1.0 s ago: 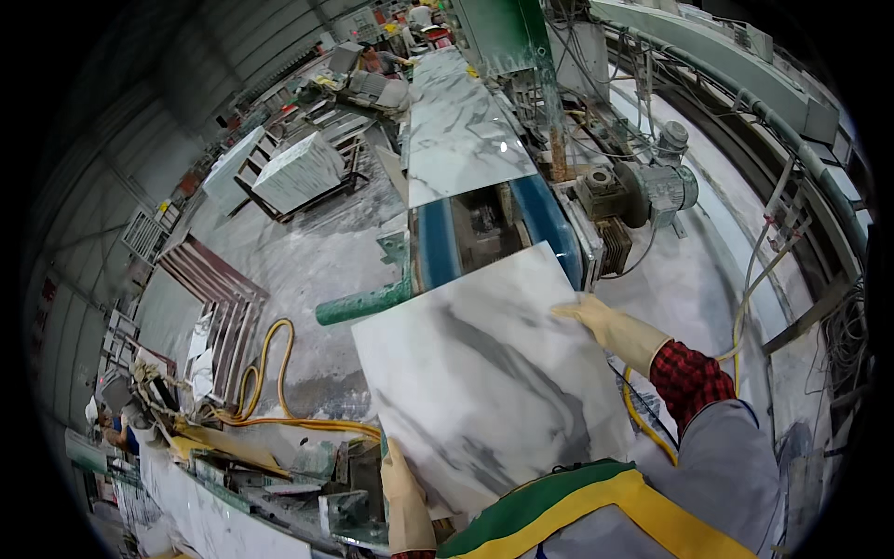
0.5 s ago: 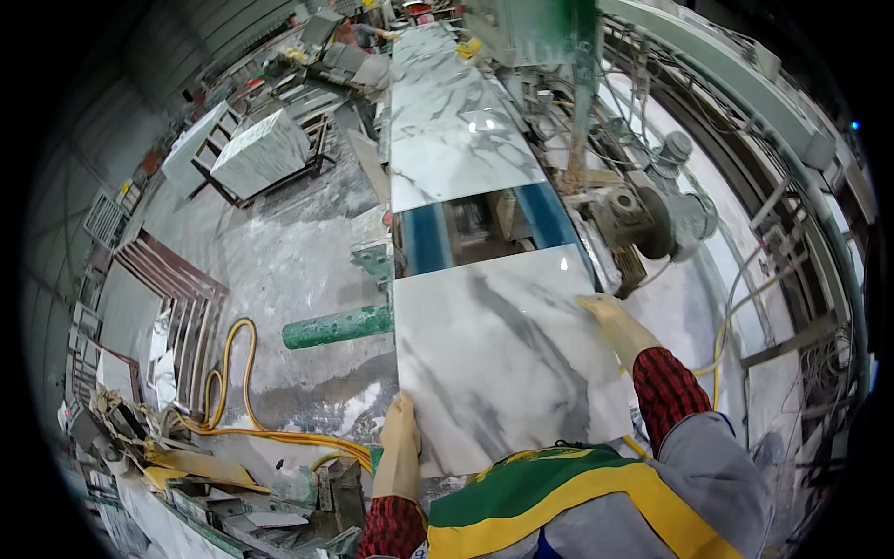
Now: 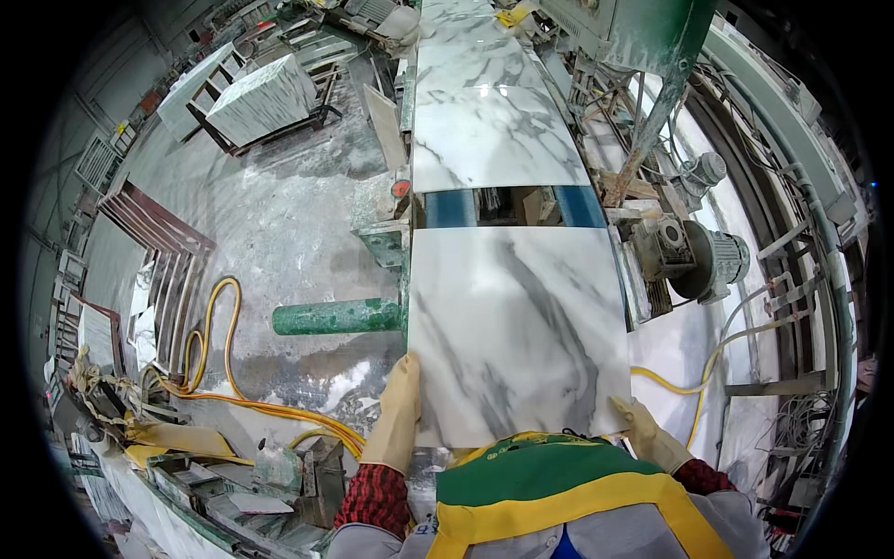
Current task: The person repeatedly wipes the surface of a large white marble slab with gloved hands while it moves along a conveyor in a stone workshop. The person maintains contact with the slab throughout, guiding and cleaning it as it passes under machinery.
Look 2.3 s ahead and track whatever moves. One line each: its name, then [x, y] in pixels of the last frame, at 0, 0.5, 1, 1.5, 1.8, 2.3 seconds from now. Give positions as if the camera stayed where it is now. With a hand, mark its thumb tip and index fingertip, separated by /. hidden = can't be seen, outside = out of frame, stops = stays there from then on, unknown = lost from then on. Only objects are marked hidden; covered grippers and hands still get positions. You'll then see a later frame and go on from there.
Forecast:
white marble slab with grey veins: [520, 333] [514, 294] [508, 280] [507, 271] [510, 269] [509, 263]
left hand: [407, 353]/[414, 358] [408, 340]/[404, 331] [401, 332]/[399, 323] [401, 327]/[399, 318] [402, 330]/[396, 322] [427, 315]/[417, 294]
right hand: [619, 403]/[607, 399] [607, 352]/[602, 356] [611, 330]/[600, 342] [605, 323]/[597, 336] [605, 325]/[596, 338] [607, 346]/[609, 335]

